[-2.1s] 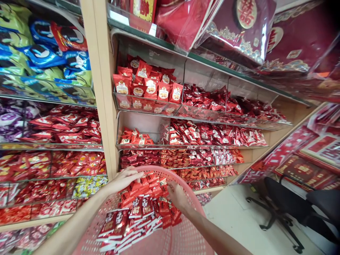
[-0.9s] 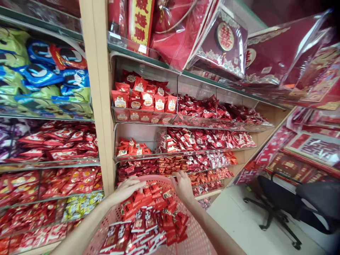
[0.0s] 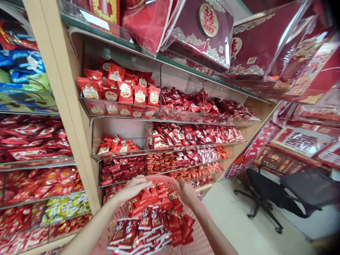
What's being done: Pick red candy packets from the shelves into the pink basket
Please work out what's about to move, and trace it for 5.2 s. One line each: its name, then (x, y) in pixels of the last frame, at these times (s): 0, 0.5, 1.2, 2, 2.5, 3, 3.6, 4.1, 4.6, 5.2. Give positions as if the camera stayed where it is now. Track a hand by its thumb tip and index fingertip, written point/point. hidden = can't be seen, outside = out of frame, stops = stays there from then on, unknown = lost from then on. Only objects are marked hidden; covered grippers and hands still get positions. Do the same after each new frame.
pink plastic basket: (151, 223) (180, 226) (197, 232) (160, 218) (149, 224) (153, 232) (158, 234) stops
red candy packet with white label: hidden hidden hidden hidden (125, 148) (127, 143) (149, 170) (164, 189) (167, 189) (169, 191)
left hand: (151, 182)/(148, 192) (173, 183)/(170, 192) (187, 188)/(182, 197) (145, 188)/(143, 201) (132, 190)/(131, 203) (132, 191)/(131, 203) (139, 188)/(137, 200) (140, 187)/(138, 199) stops
right hand: (176, 181)/(178, 185) (190, 179)/(191, 181) (197, 182)/(196, 183) (130, 142)/(126, 142) (124, 152)/(128, 150) (129, 141)/(129, 142) unknown

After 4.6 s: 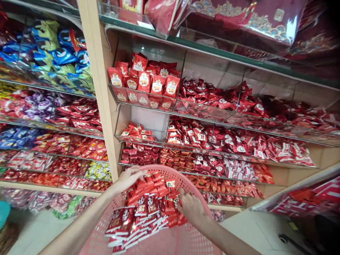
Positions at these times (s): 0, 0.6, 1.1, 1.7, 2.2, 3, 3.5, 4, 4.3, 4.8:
pink plastic basket: (152, 218) (152, 220) (152, 224) (154, 222) (152, 212) (134, 191) (140, 191) stops
red candy packet with white label: (171, 184) (172, 187) (170, 188) (171, 187) (167, 186) (146, 180) stops
left hand: (146, 171)/(143, 181) (147, 172)/(144, 182) (145, 175)/(143, 184) (147, 174)/(145, 184) (142, 174)/(139, 184) (121, 174)/(119, 186) (126, 172)/(124, 183) (127, 173)/(125, 184) (125, 173)/(123, 184) (123, 173)/(122, 185)
right hand: (182, 203)/(182, 193) (185, 205)/(181, 198) (179, 213)/(181, 196) (179, 217)/(180, 195) (151, 139)/(149, 139) (134, 125)/(135, 126) unknown

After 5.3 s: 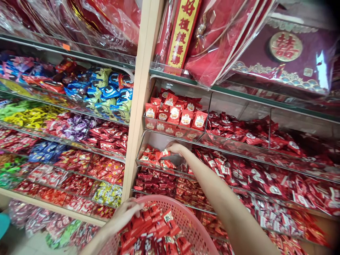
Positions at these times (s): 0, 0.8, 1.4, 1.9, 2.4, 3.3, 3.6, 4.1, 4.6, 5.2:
handful of red candy packets: hidden hidden hidden (147, 154) (154, 150) (150, 156) hidden hidden hidden hidden
right hand: (166, 150)/(165, 152) (143, 162)/(142, 154) (151, 164)/(149, 155) (145, 157)/(144, 152) (157, 145)/(154, 146) (145, 154)/(146, 155) (147, 150)/(147, 150) unknown

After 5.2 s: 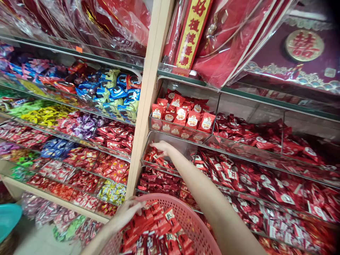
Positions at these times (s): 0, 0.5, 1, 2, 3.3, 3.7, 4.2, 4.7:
pink plastic basket: (159, 232) (162, 234) (163, 235) (165, 238) (165, 242) (167, 241) (169, 238) (171, 233)
red candy packet with white label: (169, 215) (172, 215) (173, 216) (177, 216) (178, 220) (179, 219) stops
left hand: (144, 202)/(141, 215) (146, 202)/(143, 215) (148, 202)/(143, 215) (153, 201)/(148, 215) (152, 203)/(148, 218) (154, 202)/(150, 215) (154, 201)/(150, 214) (157, 200)/(152, 214)
right hand: (149, 145)/(152, 147) (162, 151)/(165, 152) (161, 166)/(168, 165) (153, 150)/(155, 155) (162, 155)/(163, 159) (161, 162)/(166, 164) (167, 162)/(169, 164) (159, 153)/(159, 157)

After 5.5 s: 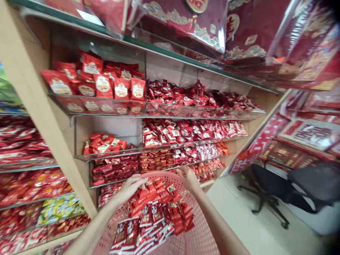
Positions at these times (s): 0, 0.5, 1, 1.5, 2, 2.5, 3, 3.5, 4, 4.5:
pink plastic basket: (155, 222) (166, 225) (155, 218) (136, 217) (114, 223) (122, 220) (126, 223) (135, 239) (136, 242) (134, 237)
red candy packet with white label: (171, 188) (187, 194) (168, 189) (141, 195) (119, 209) (127, 202) (131, 199) (133, 197) hidden hidden
red candy packet with white label: hidden hidden hidden hidden hidden (127, 149) (127, 149) (125, 142) (138, 209) (137, 212)
left hand: (147, 178)/(144, 190) (163, 177)/(161, 180) (160, 169)/(155, 180) (127, 180)/(129, 186) (101, 197)/(104, 204) (111, 188)/(114, 193) (114, 187)/(116, 190) (119, 183)/(119, 186) (122, 181)/(121, 186) (121, 181)/(120, 186)
right hand: (178, 169)/(178, 171) (192, 179)/(192, 187) (168, 174)/(171, 176) (110, 136)/(107, 138) (91, 144)/(98, 141) unknown

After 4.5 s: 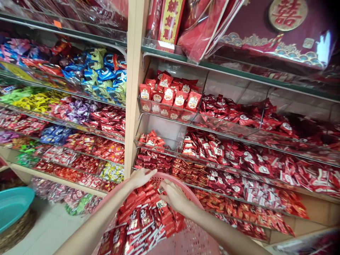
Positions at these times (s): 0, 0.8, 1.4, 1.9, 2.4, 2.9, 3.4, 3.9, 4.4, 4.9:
pink plastic basket: (153, 222) (155, 210) (168, 215) (202, 244) outside outside outside outside outside outside
red candy packet with white label: hidden (151, 139) (179, 172) (214, 195) (270, 236) outside outside outside outside (262, 245)
left hand: (156, 170)/(153, 174) (156, 169)/(155, 173) (175, 183)/(176, 181) (211, 205)/(205, 206) (274, 252)/(263, 249) outside outside outside outside (277, 248)/(260, 252)
right hand: (161, 195)/(159, 189) (154, 135)/(153, 137) (189, 167)/(189, 171) (228, 198)/(227, 202) (293, 247)/(283, 247) outside outside outside/(289, 243) outside/(282, 252) outside

